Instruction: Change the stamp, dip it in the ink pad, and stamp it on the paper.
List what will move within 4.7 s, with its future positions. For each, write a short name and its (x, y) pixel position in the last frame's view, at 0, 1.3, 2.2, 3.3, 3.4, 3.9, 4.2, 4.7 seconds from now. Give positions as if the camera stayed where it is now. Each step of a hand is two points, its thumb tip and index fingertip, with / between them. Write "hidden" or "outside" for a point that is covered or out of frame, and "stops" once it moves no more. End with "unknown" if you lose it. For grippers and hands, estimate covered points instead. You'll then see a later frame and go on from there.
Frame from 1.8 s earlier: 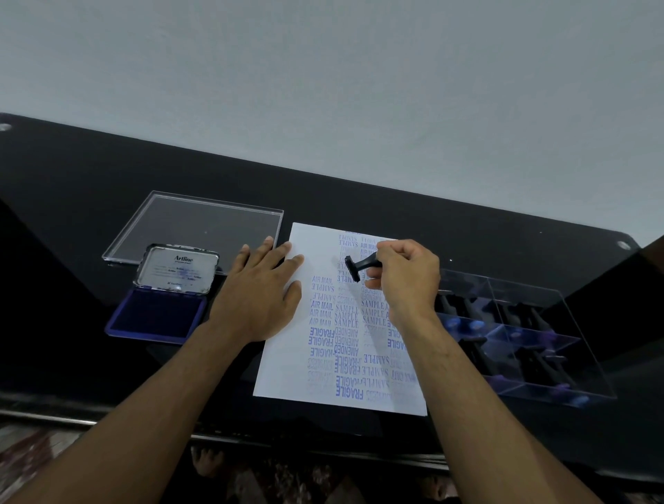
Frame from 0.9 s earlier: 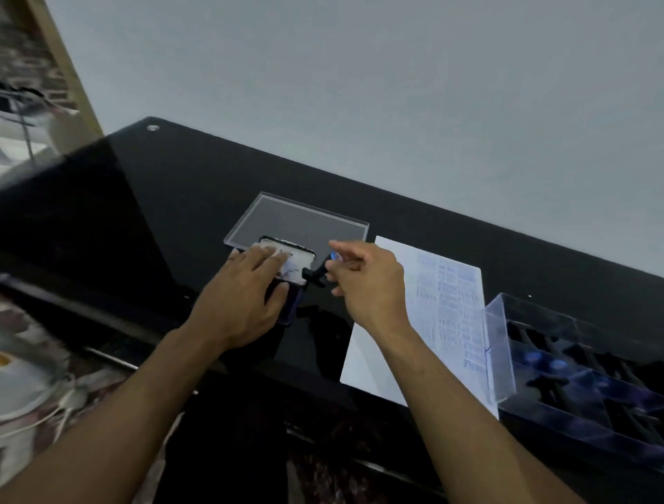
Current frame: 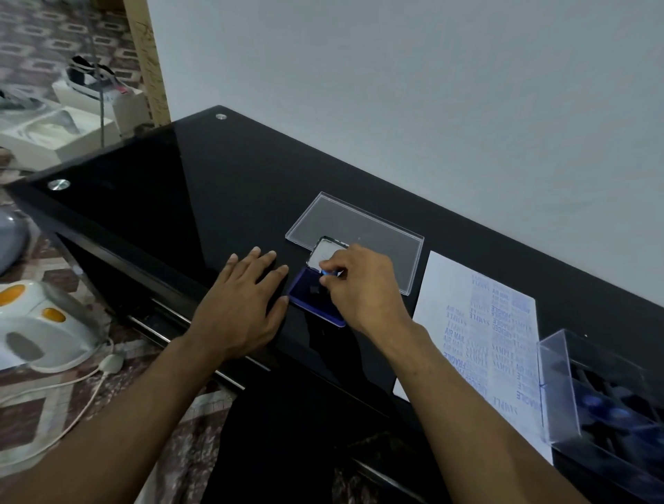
black rubber stamp with blue cap: (326, 279) (326, 280) (477, 297) (468, 297) stops
left hand: (286, 297)/(283, 267) (285, 295)/(283, 266) (436, 300)/(435, 271) (437, 301)/(435, 281) stops
right hand: (327, 274)/(322, 265) (325, 274)/(320, 266) (483, 285)/(485, 274) (472, 283)/(475, 275) (473, 283)/(475, 275) (470, 285)/(471, 279) stops

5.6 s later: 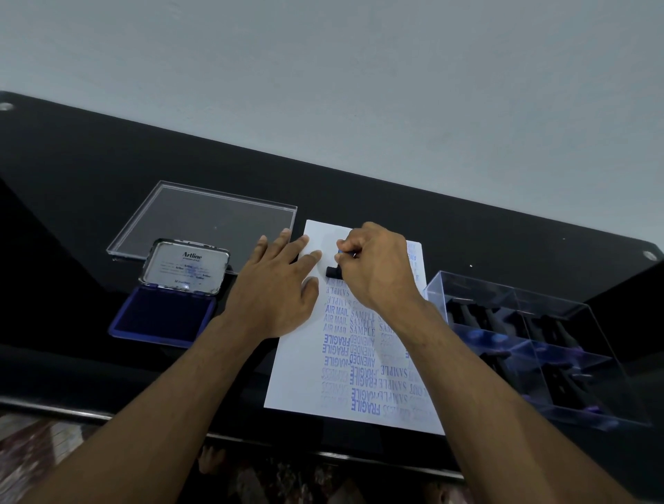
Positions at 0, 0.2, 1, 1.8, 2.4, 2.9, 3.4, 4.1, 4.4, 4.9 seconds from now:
black rubber stamp with blue cap: (339, 267) (339, 267) (339, 267) (373, 271) (416, 272) (501, 303) (468, 313) (458, 321) stops
left hand: (312, 279)/(314, 254) (311, 279)/(314, 253) (312, 279)/(313, 255) (312, 278)/(314, 253) (361, 281)/(359, 250) (430, 319)/(427, 285) (428, 329)/(420, 293) (426, 323)/(421, 291) (476, 320)/(463, 287) (575, 379)/(572, 342)
right hand: (338, 250)/(340, 247) (340, 253)/(339, 251) (339, 251)/(341, 246) (394, 259)/(388, 259) (442, 263)/(438, 257) (503, 303)/(501, 287) (464, 310)/(456, 309) (483, 310)/(468, 314) (533, 323)/(520, 313) (598, 396)/(596, 406)

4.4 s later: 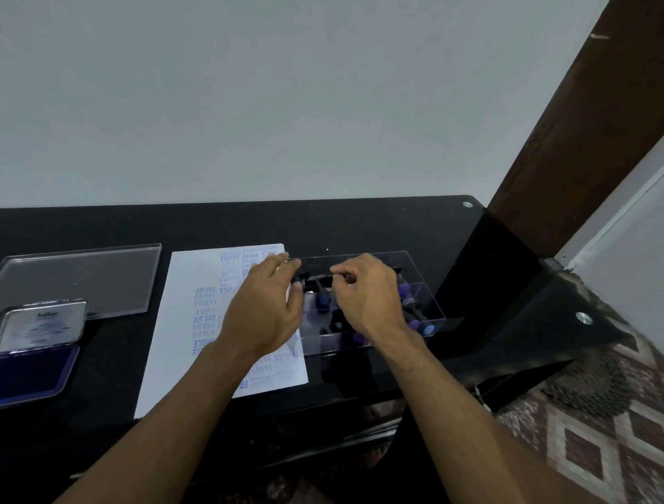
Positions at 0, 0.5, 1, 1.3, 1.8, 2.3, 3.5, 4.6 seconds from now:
black rubber stamp with purple cap: (350, 331) hidden hidden hidden (402, 295) (284, 290) (15, 349) (23, 357)
left hand: (298, 284)/(295, 264) (381, 303)/(380, 279) (375, 308)/(374, 286) (376, 308)/(373, 285) (369, 301)/(369, 276) (249, 304)/(246, 274) outside outside
right hand: (340, 273)/(333, 269) (406, 310)/(410, 319) (391, 307)/(405, 324) (400, 308)/(397, 307) (401, 292)/(402, 288) (280, 281)/(284, 275) outside outside

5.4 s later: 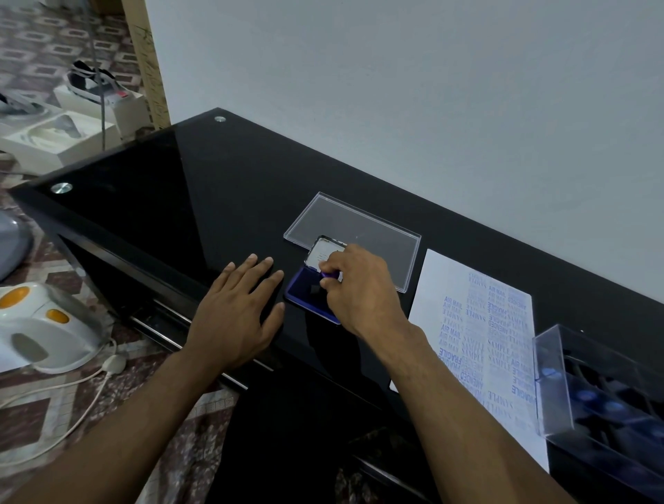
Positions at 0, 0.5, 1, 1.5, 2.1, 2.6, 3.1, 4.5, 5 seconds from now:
black rubber stamp with purple cap: (324, 281) (362, 272) (467, 290) (478, 281) (469, 286) (467, 286) (465, 287) (507, 285) (504, 289)
left hand: (281, 302)/(277, 273) (316, 292)/(309, 258) (427, 297)/(422, 264) (445, 286)/(439, 264) (442, 290)/(434, 274) stops
right hand: (325, 277)/(322, 264) (363, 268)/(359, 251) (470, 284)/(470, 269) (481, 275)/(481, 260) (472, 280)/(472, 270) (470, 278)/(469, 269) (467, 280)/(469, 268) (524, 285)/(527, 278) (521, 290)/(524, 281)

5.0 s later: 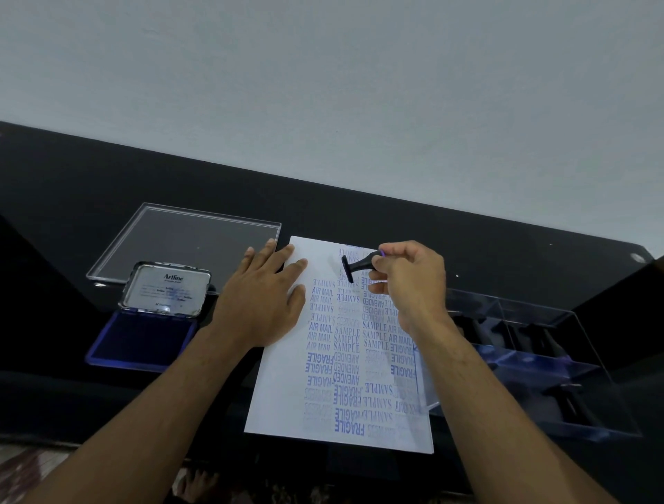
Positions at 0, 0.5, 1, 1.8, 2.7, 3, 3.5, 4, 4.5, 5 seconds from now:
black rubber stamp with purple cap: (363, 263) (298, 262) (142, 316) (121, 335) (125, 334) (122, 335) (200, 300) (333, 274) (334, 257) (328, 262)
left hand: (301, 284)/(300, 261) (246, 290)/(247, 254) (96, 345)/(96, 299) (91, 366)/(90, 321) (91, 365)/(90, 320) (91, 365)/(90, 320) (136, 332)/(133, 284) (285, 291)/(278, 256) (306, 277)/(300, 250) (304, 280)/(298, 258)
right hand: (379, 260)/(380, 249) (312, 253)/(314, 236) (142, 315)/(130, 289) (124, 332)/(108, 316) (121, 331)/(115, 318) (123, 331)/(115, 316) (201, 299)/(194, 272) (333, 268)/(335, 249) (334, 251)/(333, 232) (327, 255)/(328, 241)

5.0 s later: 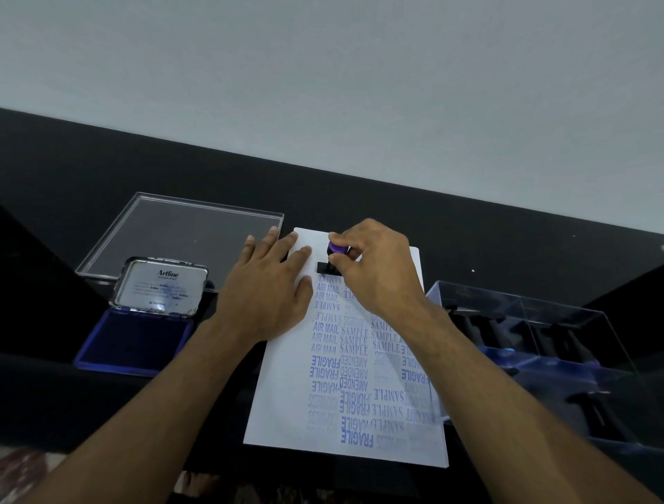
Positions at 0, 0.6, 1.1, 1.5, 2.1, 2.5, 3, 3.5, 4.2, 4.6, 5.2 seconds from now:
black rubber stamp with purple cap: (334, 258) (331, 260) (331, 260) (331, 261) (330, 262) (332, 260) (370, 249) (372, 258) (524, 337) (533, 394) hidden
left hand: (308, 276)/(302, 251) (307, 277)/(302, 254) (308, 277)/(302, 252) (309, 277)/(302, 254) (308, 277)/(302, 252) (308, 276)/(302, 252) (307, 277)/(304, 249) (306, 277)/(304, 248) (454, 360)/(448, 312) (475, 389)/(459, 342) (475, 390)/(455, 343)
right hand: (333, 250)/(334, 235) (332, 251)/(332, 242) (330, 248)/(331, 238) (335, 252)/(332, 249) (334, 251)/(330, 251) (334, 251)/(330, 246) (380, 240)/(386, 226) (383, 250)/(390, 234) (535, 325)/(545, 308) (517, 395)/(528, 391) (497, 389)/(491, 382)

